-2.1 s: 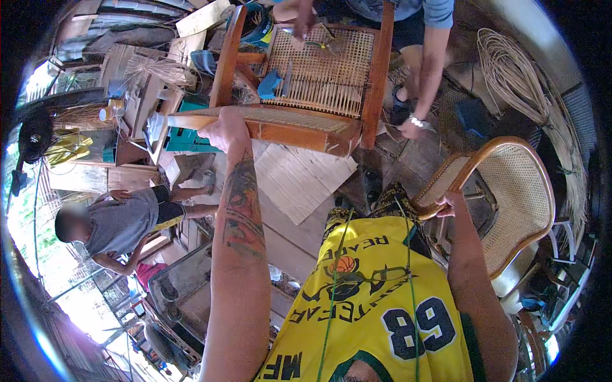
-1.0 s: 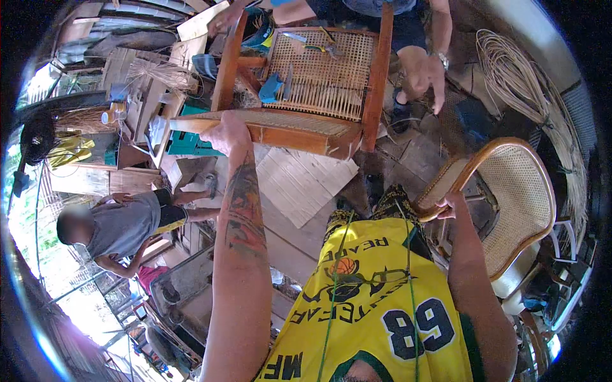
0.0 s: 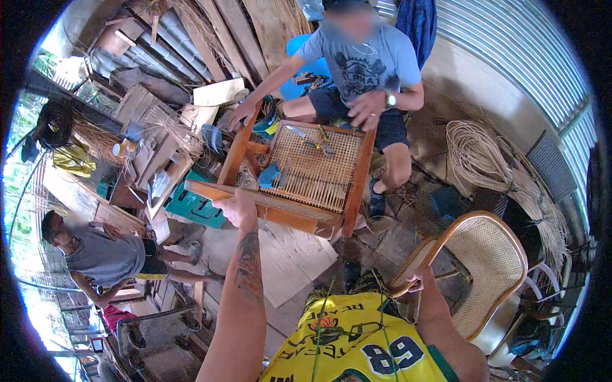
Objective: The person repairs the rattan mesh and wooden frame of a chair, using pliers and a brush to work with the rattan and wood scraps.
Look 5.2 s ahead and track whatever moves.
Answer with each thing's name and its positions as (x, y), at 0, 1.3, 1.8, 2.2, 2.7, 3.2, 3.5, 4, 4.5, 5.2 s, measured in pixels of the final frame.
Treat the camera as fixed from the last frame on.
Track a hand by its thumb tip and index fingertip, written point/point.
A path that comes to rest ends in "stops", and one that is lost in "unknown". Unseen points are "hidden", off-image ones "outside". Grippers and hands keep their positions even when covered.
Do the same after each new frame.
wooden armchair with rattan mesh: (295, 182) (300, 190) (299, 189) (300, 188) (298, 189) (294, 192) (291, 189) (290, 193) (291, 188) (286, 191)
right hand: (405, 280)/(410, 272) (410, 281)/(412, 271) (414, 262)/(429, 264) (424, 257)/(426, 264) (421, 258)/(423, 263) (424, 254)/(424, 259) (422, 252)/(423, 258) (423, 257)/(425, 260) (421, 258)/(422, 259) (368, 220)/(371, 206)

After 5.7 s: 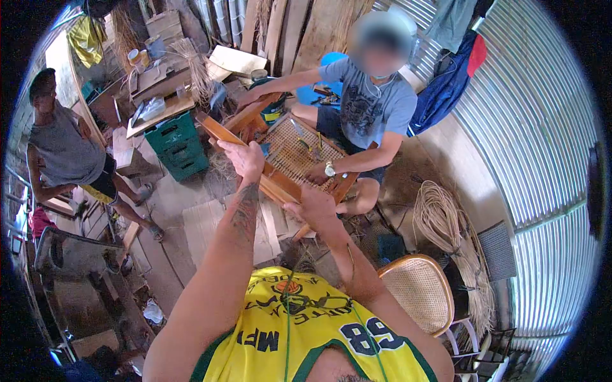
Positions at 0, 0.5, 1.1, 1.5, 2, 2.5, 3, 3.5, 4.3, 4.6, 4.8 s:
wooden armchair with rattan mesh: (287, 164) (285, 166) (279, 164) (281, 164) (284, 163) (286, 158) (286, 156) (291, 154) (261, 147) (245, 148) (244, 147)
left hand: (252, 144)/(217, 142) (256, 144)/(232, 131) (287, 203)/(281, 181) (296, 212)/(293, 189) (284, 179)/(279, 159) (273, 163)/(258, 141) (251, 141)/(238, 125) (228, 118)/(216, 106) (225, 116)/(221, 112) (225, 123)/(222, 112) (224, 134)/(224, 114)
right hand: (287, 204)/(304, 190) (287, 198)/(304, 178) (294, 200)/(302, 187) (297, 200)/(306, 191) (298, 199)/(305, 191) (294, 201)/(305, 191) (291, 199)/(305, 188) (288, 199)/(304, 190) (283, 196)/(299, 180) stops

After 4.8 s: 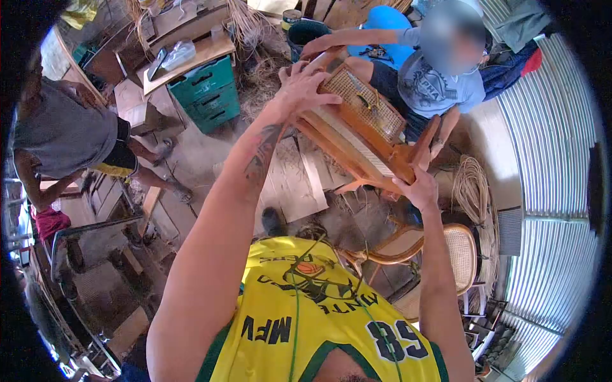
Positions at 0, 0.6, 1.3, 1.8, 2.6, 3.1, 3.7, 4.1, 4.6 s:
wooden armchair with rattan mesh: (359, 122) (358, 114) (357, 97) (349, 87) (341, 74) (338, 76) (338, 87) stops
left hand: (338, 104)/(329, 75) (337, 100)/(328, 76) (333, 98)/(321, 82) (322, 95)/(315, 86) (289, 84)/(325, 85) (283, 84)/(313, 80) (288, 100)/(300, 92) (293, 99)/(302, 88) (292, 95)/(303, 85)
right hand: (396, 180)/(408, 163) (398, 179)/(409, 165) (399, 180)/(411, 164) (392, 169)/(411, 154) (378, 107)/(381, 121) (375, 110)/(378, 123) stops

